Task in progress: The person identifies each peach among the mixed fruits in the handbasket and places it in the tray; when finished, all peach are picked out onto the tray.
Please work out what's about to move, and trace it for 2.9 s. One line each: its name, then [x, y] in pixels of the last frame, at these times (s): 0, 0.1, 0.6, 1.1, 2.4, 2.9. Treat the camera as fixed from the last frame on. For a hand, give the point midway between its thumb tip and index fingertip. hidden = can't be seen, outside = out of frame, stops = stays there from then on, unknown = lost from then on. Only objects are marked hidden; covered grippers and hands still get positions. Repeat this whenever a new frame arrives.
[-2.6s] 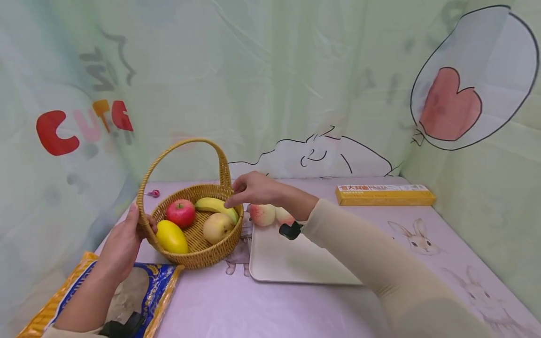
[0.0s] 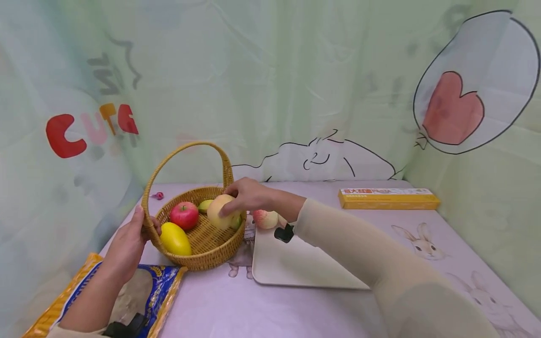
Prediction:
pale yellow peach: [222, 211] [225, 208] [238, 204] [250, 205] [270, 245] [267, 248]
right hand: [234, 207] [237, 204] [250, 200] [263, 201] [281, 241] [279, 240]

